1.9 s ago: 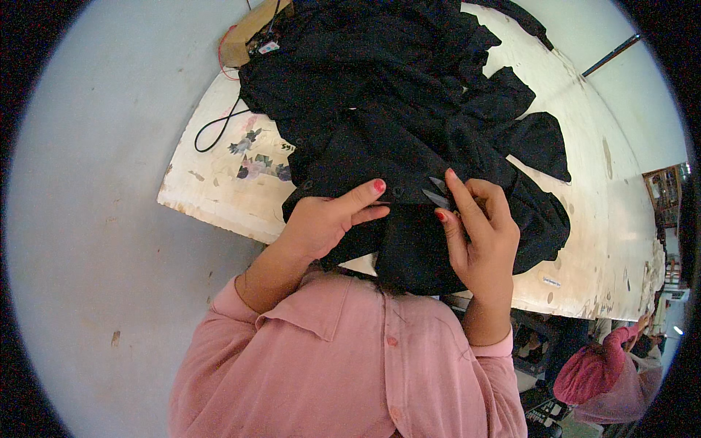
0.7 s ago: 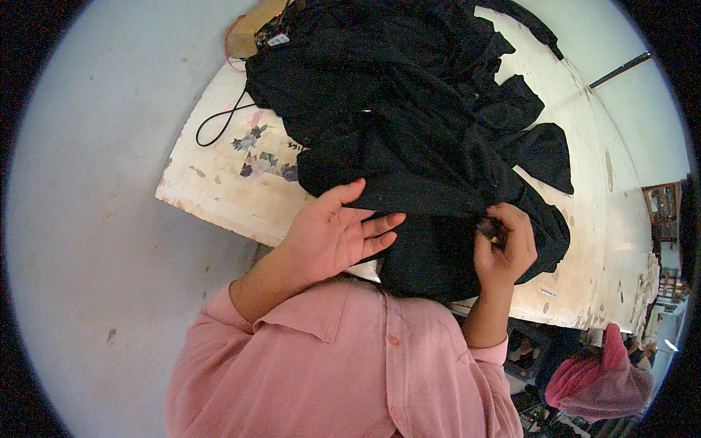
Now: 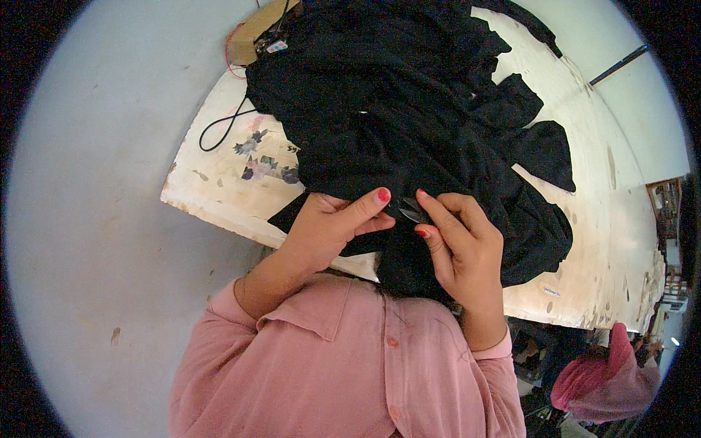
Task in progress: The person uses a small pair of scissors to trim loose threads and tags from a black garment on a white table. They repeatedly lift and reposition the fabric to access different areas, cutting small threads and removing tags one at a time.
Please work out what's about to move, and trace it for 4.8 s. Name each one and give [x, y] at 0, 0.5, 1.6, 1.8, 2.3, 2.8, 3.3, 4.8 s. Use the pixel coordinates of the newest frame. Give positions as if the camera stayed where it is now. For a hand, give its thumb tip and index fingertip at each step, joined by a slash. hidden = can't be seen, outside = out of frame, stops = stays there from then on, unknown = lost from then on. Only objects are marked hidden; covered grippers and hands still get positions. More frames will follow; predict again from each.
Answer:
small thread snips with yellow handle: [419, 214] [412, 216] [439, 230] [448, 233] [488, 218] [433, 210] [457, 223] [463, 191]
black shirt with white flower design: [433, 208] [425, 205] [423, 197] [427, 198] [439, 204] [442, 208] [438, 203] [457, 213]
left hand: [377, 193]/[387, 193] [382, 192]/[390, 206] [407, 219]/[414, 196] [370, 183]/[397, 185] [376, 174]/[383, 148] [385, 183]/[390, 168] [393, 191]/[399, 174] [417, 198]/[415, 172]
right hand: [418, 230]/[422, 194] [416, 228]/[411, 197] [403, 233]/[438, 166] [423, 220]/[449, 177] [452, 227]/[493, 173] [435, 224]/[440, 190] [424, 217]/[430, 183] [430, 193]/[428, 182]

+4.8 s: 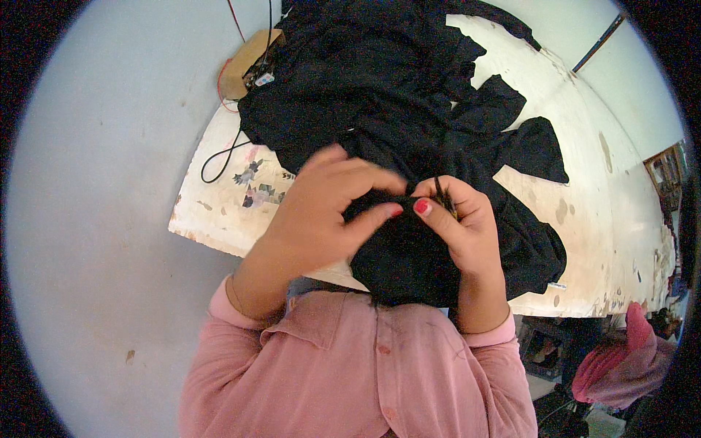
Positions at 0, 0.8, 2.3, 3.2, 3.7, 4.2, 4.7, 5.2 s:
small thread snips with yellow handle: [444, 198] [421, 200] [413, 204] [448, 193] [433, 208] [428, 210] [472, 205] [413, 273]
left hand: [398, 209]/[393, 186] [391, 200]/[400, 194] [384, 200]/[389, 189] [396, 184]/[397, 192] [393, 182]/[404, 179] [394, 188]/[407, 188] [398, 208]/[402, 206] [390, 214]/[394, 201]
right hand: [412, 204]/[410, 194] [419, 214]/[422, 181] [416, 217]/[418, 185] [433, 194]/[419, 187] [433, 219]/[437, 187] [429, 220]/[429, 194] [439, 202]/[447, 196] [399, 256]/[403, 218]

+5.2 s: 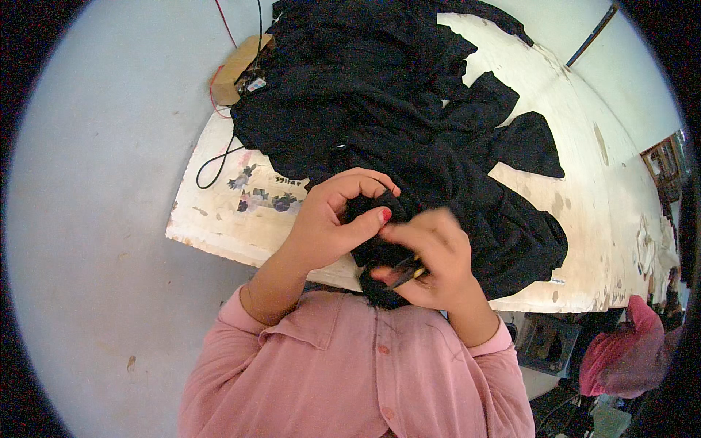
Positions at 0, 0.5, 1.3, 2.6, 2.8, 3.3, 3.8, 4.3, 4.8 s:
small thread snips with yellow handle: [406, 272] [421, 218] [434, 197] [397, 165] [396, 163] [440, 189] [445, 189] [465, 196] [450, 217]
black shirt with white flower design: [433, 219] [428, 223] [399, 217] [384, 223] [384, 221] [384, 220] [396, 229] [405, 232] [406, 233]
left hand: [382, 213]/[385, 200] [374, 221]/[379, 205] [314, 171]/[304, 160] [344, 195]/[349, 128] [350, 196]/[352, 128] [359, 197]/[341, 118] [380, 180]/[381, 149] [397, 182]/[399, 176] [402, 165]/[413, 169]
right hand: [392, 255]/[395, 217] [389, 212]/[395, 194] [408, 205]/[426, 162] [401, 179]/[396, 141] [403, 175]/[395, 143] [394, 193]/[423, 146] [417, 194]/[419, 175] [435, 190]/[428, 180] [438, 190]/[444, 180]

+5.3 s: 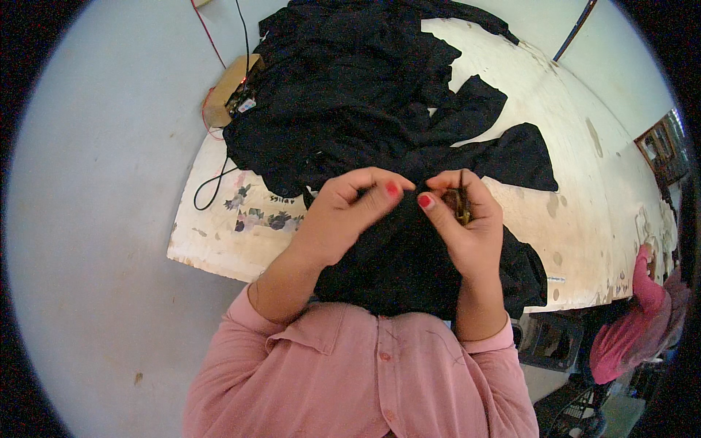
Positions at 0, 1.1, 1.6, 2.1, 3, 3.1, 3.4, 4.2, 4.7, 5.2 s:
small thread snips with yellow handle: [461, 205] [466, 213] [534, 239] [555, 199] [578, 137] [606, 163] [579, 187] [544, 123] [472, 124] [358, 140]
black shirt with white flower design: [400, 241] [395, 241] [386, 243] [380, 183] [394, 199] [380, 181] [386, 225] [390, 211] [395, 194] [367, 218]
left hand: [401, 193]/[404, 186] [390, 204]/[384, 188] [304, 310]/[317, 289] [223, 122]/[222, 101] [283, 188]/[291, 164] [252, 117]/[249, 95] [332, 200]/[321, 157] [341, 166]/[328, 164] [223, 126]/[222, 125] [281, 129]/[272, 134]
right hand: [421, 200]/[428, 192] [412, 218]/[461, 164] [497, 241]/[502, 207] [517, 133]/[522, 116] [535, 126]/[537, 111] [575, 149]/[581, 135] [560, 187]/[562, 176] [537, 136]/[544, 107] [609, 177]/[604, 166] [333, 154]/[328, 125]

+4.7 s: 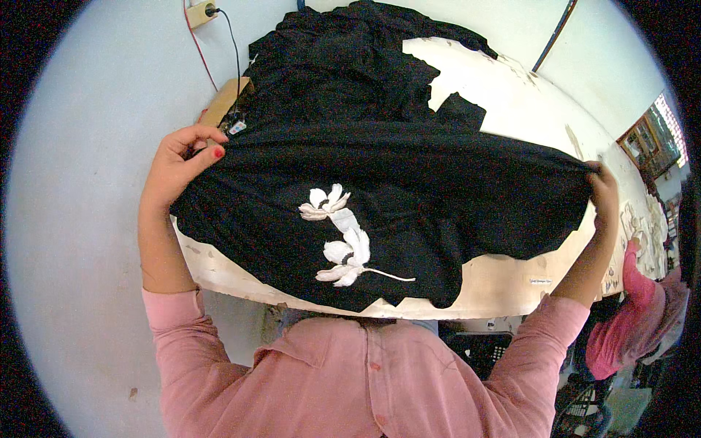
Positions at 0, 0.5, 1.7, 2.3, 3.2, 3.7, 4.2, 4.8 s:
small thread snips with yellow handle: [447, 138] [342, 159] [504, 174] [490, 186] [572, 199] [503, 188] [490, 226] [514, 191]
black shirt with white flower design: [378, 208] [353, 230] [369, 231] [396, 235] [391, 231] [394, 242] [386, 246] [383, 249]
left hand: [218, 146]/[217, 146] [273, 149]/[264, 154] [326, 212]/[326, 185] [423, 212]/[412, 190] [190, 168]/[183, 170] [461, 193]/[459, 179] [446, 187]/[448, 179] [441, 213]/[439, 213]
right hand: [587, 177]/[581, 167] [320, 172]/[315, 145] [479, 190]/[480, 176] [456, 214]/[456, 195] [540, 210]/[547, 200] [472, 191]/[473, 179] [467, 223]/[473, 206] [482, 189]/[479, 178]

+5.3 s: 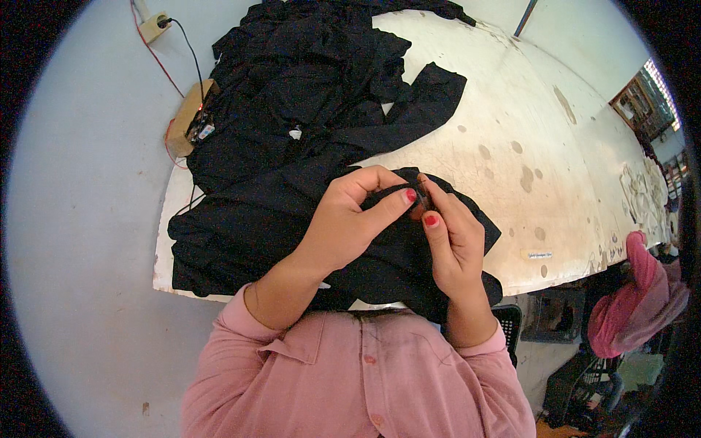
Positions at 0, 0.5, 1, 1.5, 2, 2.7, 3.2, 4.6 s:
small thread snips with yellow handle: [424, 198] [425, 196] [440, 193] [466, 206] [444, 204] [428, 197] [420, 193] [380, 188]
black shirt with white flower design: [350, 246] [352, 246] [353, 248] [351, 248] [352, 255] [344, 250] [344, 249] [331, 234]
left hand: [409, 196]/[411, 196] [412, 197]/[413, 198] [415, 197]/[415, 200] [383, 160]/[388, 156] [412, 205]/[409, 195] [403, 191]/[409, 183] [405, 192]/[410, 187] [243, 127]/[248, 119]
right hand: [425, 212]/[422, 178] [428, 205]/[420, 181] [430, 200]/[426, 181] [431, 199]/[434, 194] [438, 205]/[434, 180] [430, 214]/[433, 182] [423, 207]/[426, 176] [342, 193]/[343, 189]

